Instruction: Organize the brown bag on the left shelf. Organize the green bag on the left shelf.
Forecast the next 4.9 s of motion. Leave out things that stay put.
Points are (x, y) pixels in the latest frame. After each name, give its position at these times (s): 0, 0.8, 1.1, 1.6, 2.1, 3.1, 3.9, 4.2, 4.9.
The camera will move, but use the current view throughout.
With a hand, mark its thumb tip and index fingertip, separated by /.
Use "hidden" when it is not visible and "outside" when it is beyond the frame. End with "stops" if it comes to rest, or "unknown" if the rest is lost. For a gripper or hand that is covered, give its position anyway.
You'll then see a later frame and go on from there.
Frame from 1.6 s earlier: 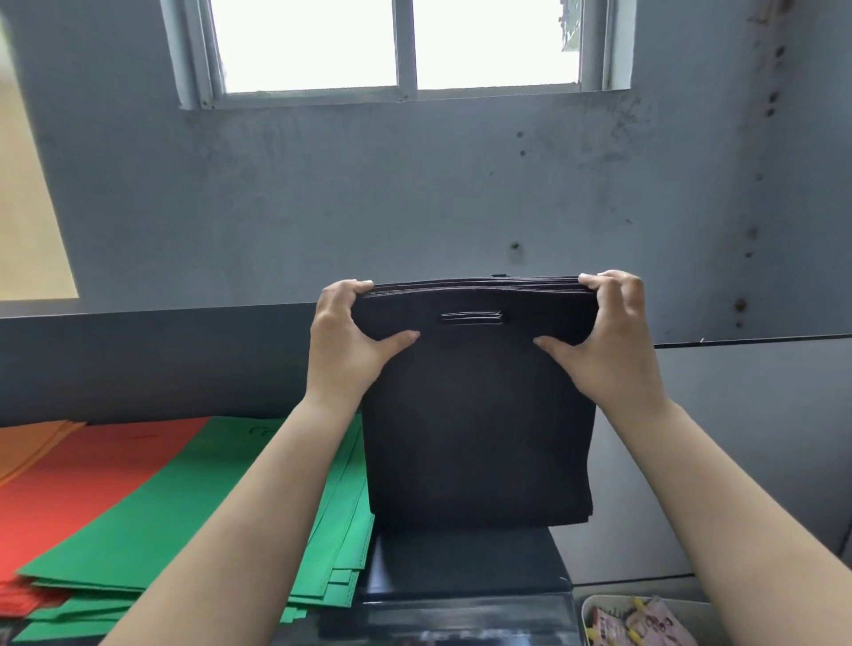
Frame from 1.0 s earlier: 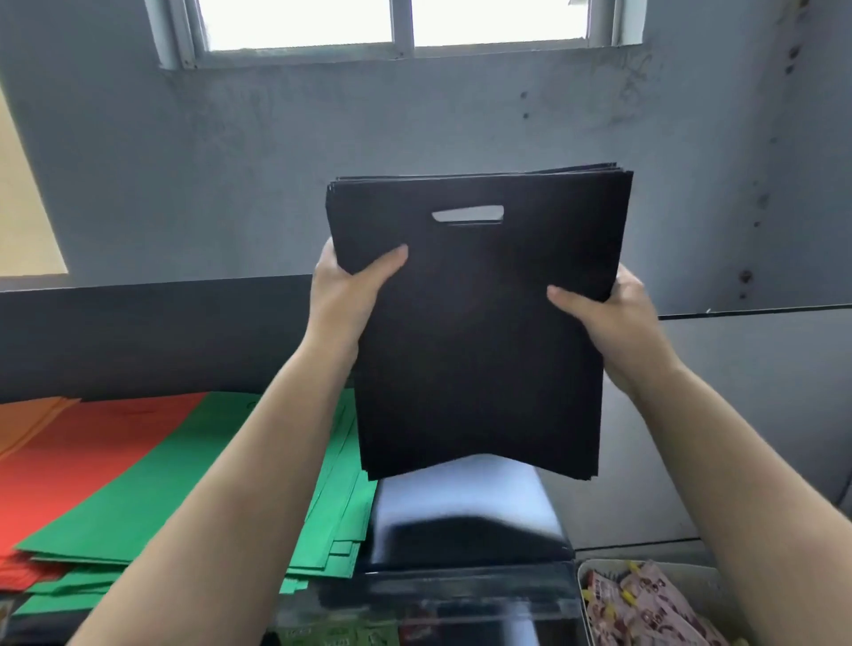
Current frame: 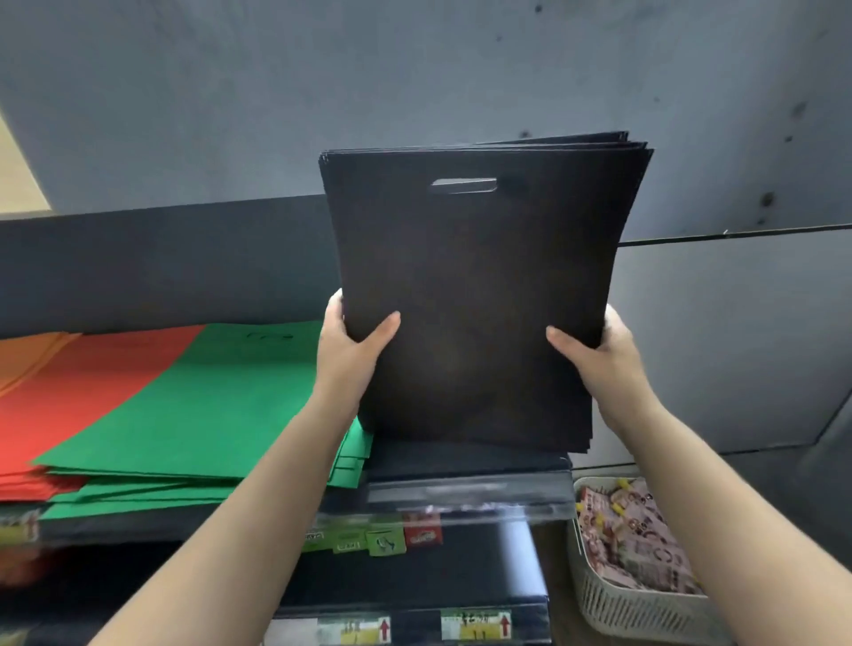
stack of dark brown bags: (482, 300) (478, 291) (478, 292) (483, 263) (486, 377) (444, 377) stops
stack of green bags: (213, 406) (213, 406) (213, 406) (213, 406) (213, 406) (213, 406) (151, 404) stops
left hand: (395, 315)/(370, 291) (389, 330)/(369, 301) (397, 331)/(372, 301) (395, 337)/(381, 311) (417, 395)/(395, 393) (312, 422)/(304, 401) (237, 400)/(243, 399) (230, 396)/(227, 407) (231, 397)/(246, 394)
right hand: (547, 327)/(561, 300) (552, 332)/(579, 293) (556, 335)/(580, 298) (567, 332)/(575, 297) (559, 404)/(554, 385) (351, 421)/(349, 392) (315, 417)/(337, 388) (330, 465)/(339, 425) (304, 385)/(341, 402)

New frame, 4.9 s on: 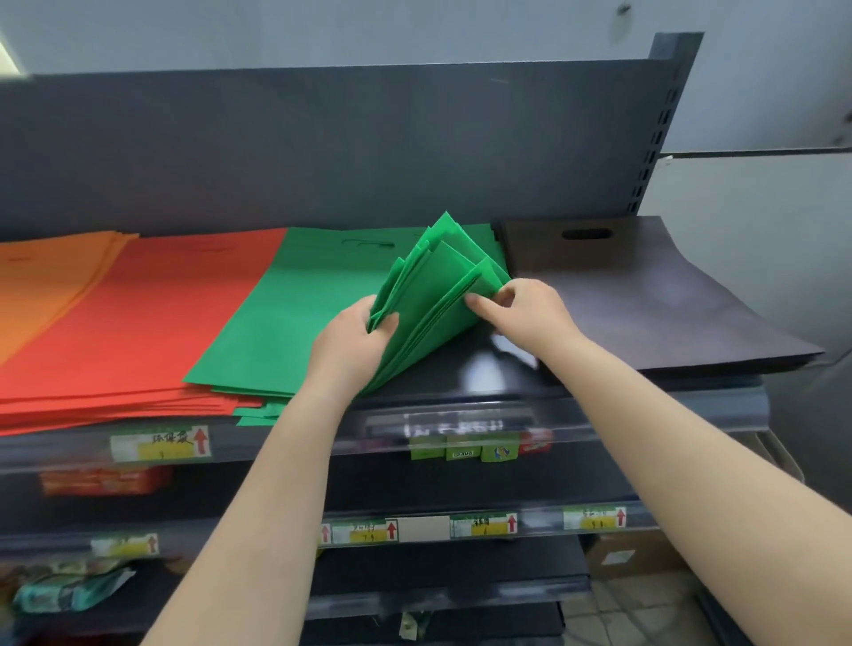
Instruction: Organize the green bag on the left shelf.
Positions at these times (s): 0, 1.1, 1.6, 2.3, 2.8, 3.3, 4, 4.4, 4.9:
stack of green bags: (359, 306) (376, 303) (391, 292) (462, 270) (407, 72) (394, 116) (411, 126) (413, 160) (410, 167)
left hand: (394, 307)/(399, 305) (324, 306)/(324, 303) (336, 315)/(324, 302) (369, 280)/(336, 264) (313, 131)/(308, 117) (298, 67)/(268, 35) (324, 61)/(313, 29) (325, 118)/(313, 87) (326, 82)/(279, 3)
right hand: (464, 296)/(496, 316) (476, 295)/(481, 266) (502, 283)/(504, 255) (549, 268)/(549, 223) (507, 151)/(524, 100) (484, 81)/(513, 30) (496, 63)/(517, 11) (505, 126)/(548, 54) (503, 113)/(552, 4)

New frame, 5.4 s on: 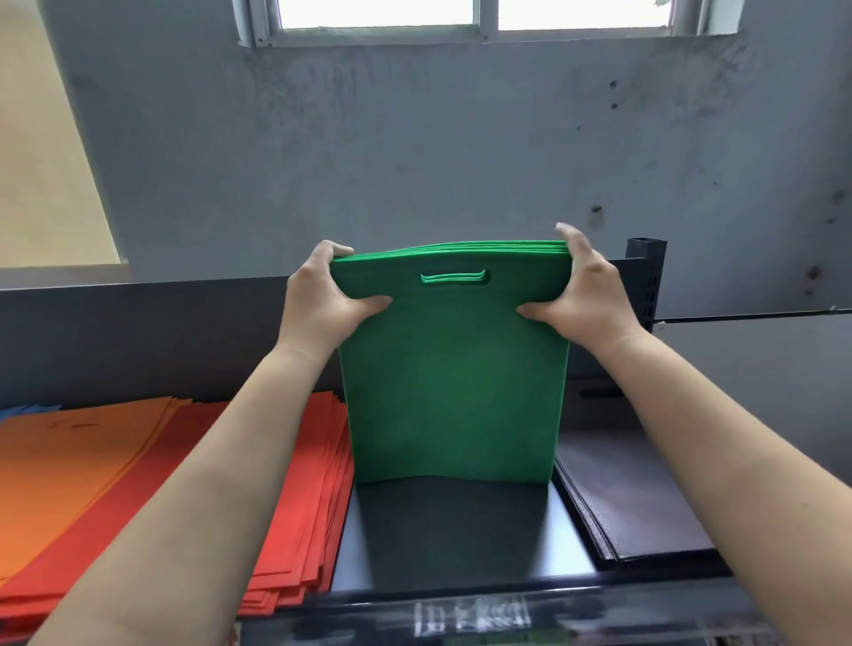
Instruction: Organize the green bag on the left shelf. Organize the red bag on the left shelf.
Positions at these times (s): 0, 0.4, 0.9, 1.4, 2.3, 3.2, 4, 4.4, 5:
stack of green bags: (453, 366) (454, 367) (456, 322) (463, 361) (455, 401) (449, 482) (459, 476) (437, 476) (437, 476)
stack of red bags: (180, 499) (180, 499) (180, 499) (180, 499) (180, 499) (180, 499) (180, 499) (180, 499) (218, 488)
left hand: (386, 299)/(353, 256) (388, 295)/(352, 247) (376, 271)/(370, 259) (385, 355)/(377, 334) (367, 455)/(370, 428) (374, 492)/(371, 488) (436, 496)/(416, 462) (321, 492)/(313, 476) (196, 614)/(231, 533)
right hand: (517, 307)/(553, 227) (517, 308)/(559, 240) (511, 278)/(530, 251) (515, 365)/(534, 332) (518, 447)/(518, 422) (527, 484)/(544, 476) (464, 499)/(473, 476) (342, 496)/(353, 474) (191, 615)/(246, 531)

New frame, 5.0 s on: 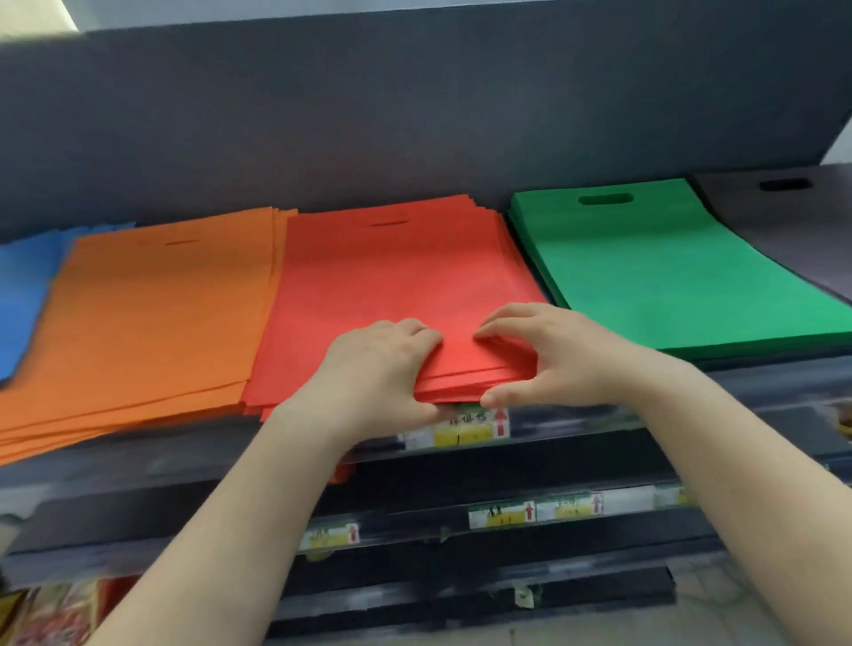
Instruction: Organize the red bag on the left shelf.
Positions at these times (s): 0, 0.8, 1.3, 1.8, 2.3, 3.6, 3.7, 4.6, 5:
stack of red bags: (399, 293) (400, 299) (396, 288) (400, 284) (413, 295) (429, 21) (432, 136) (428, 61) (433, 72)
left hand: (459, 400)/(447, 331) (394, 296)/(397, 302) (448, 330)/(413, 346) (415, 332)/(404, 338) (435, 344)/(431, 330) (288, 68)/outside (299, 94)/(232, 31) outside outside
right hand: (473, 399)/(465, 328) (542, 383)/(516, 332) (501, 289)/(518, 279) (544, 206)/(512, 283) (489, 302)/(491, 271) (545, 80)/(542, 36) (532, 93)/(528, 59) outside outside

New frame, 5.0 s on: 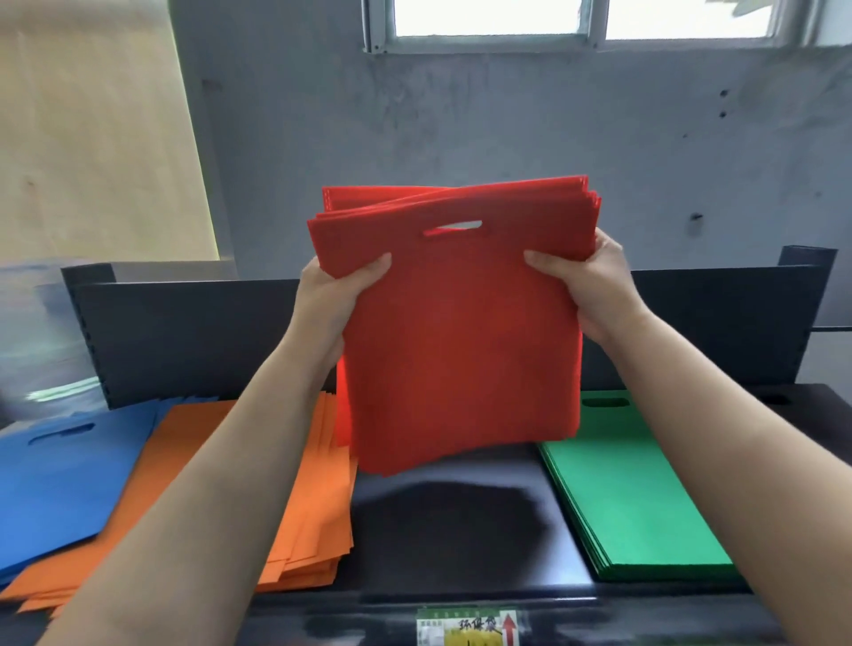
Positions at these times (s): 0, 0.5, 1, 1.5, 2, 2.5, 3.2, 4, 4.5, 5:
stack of red bags: (459, 326) (459, 338) (456, 351) (457, 368) (460, 365) (466, 371) (461, 380) (458, 383) (461, 383) (461, 367)
left hand: (392, 263)/(382, 243) (391, 280)/(376, 262) (384, 313)/(369, 294) (389, 363)/(375, 349) (391, 368)/(387, 364) (402, 377)/(402, 370) (396, 313)/(360, 284) (404, 286)/(371, 252) (397, 383)/(381, 367) (394, 378)/(391, 381)
right hand: (521, 255)/(535, 227) (516, 288)/(523, 261) (515, 333)/(536, 308) (512, 371)/(534, 344) (524, 373)/(538, 344) (525, 405)/(538, 372) (521, 315)/(596, 223) (512, 301)/(544, 255) (512, 392)/(533, 368) (516, 386)/(526, 366)

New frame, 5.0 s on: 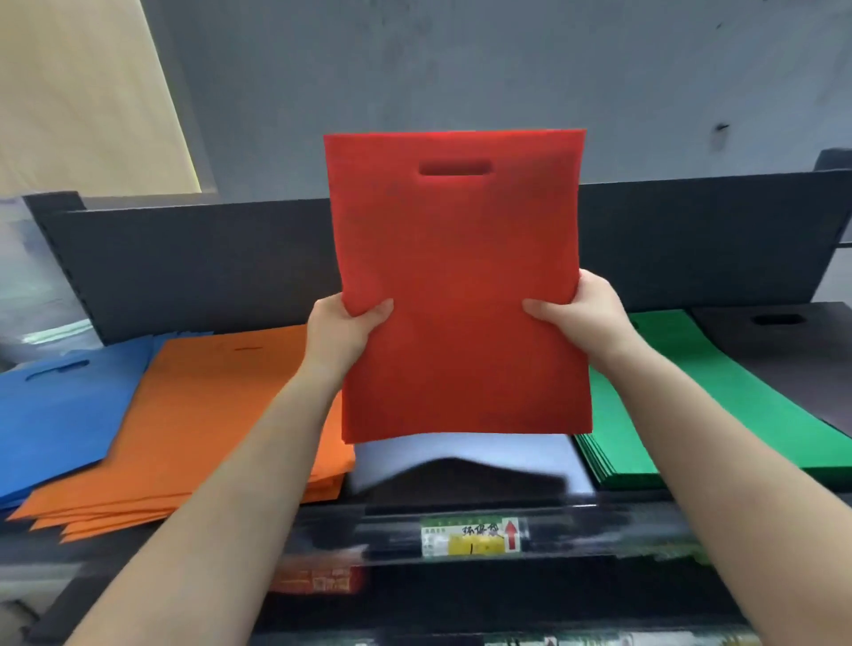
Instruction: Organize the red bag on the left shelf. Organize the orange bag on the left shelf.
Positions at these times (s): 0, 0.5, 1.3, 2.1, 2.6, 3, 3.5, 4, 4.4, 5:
stack of red bags: (462, 286) (461, 399) (460, 402) (427, 400) stops
stack of orange bags: (206, 420) (206, 420) (206, 420) (206, 420) (208, 414) (235, 416) (211, 409) (204, 410) (225, 415) (257, 394)
left hand: (391, 301)/(387, 303) (408, 381)/(392, 388) (450, 416)/(430, 389) (227, 451)/(230, 428) (223, 468)/(230, 454) (200, 408)/(215, 405) (209, 427)/(194, 447) (189, 443)/(183, 470) (208, 466)/(227, 476) (160, 424)/(175, 413)
right hand: (521, 305)/(531, 285) (514, 384)/(542, 383) (479, 419)/(487, 390) (252, 443)/(266, 418) (282, 433)/(285, 427) (316, 483)/(323, 433) (303, 414)/(329, 401) (323, 345)/(304, 406) (285, 436)/(314, 435) (317, 403)/(325, 380)

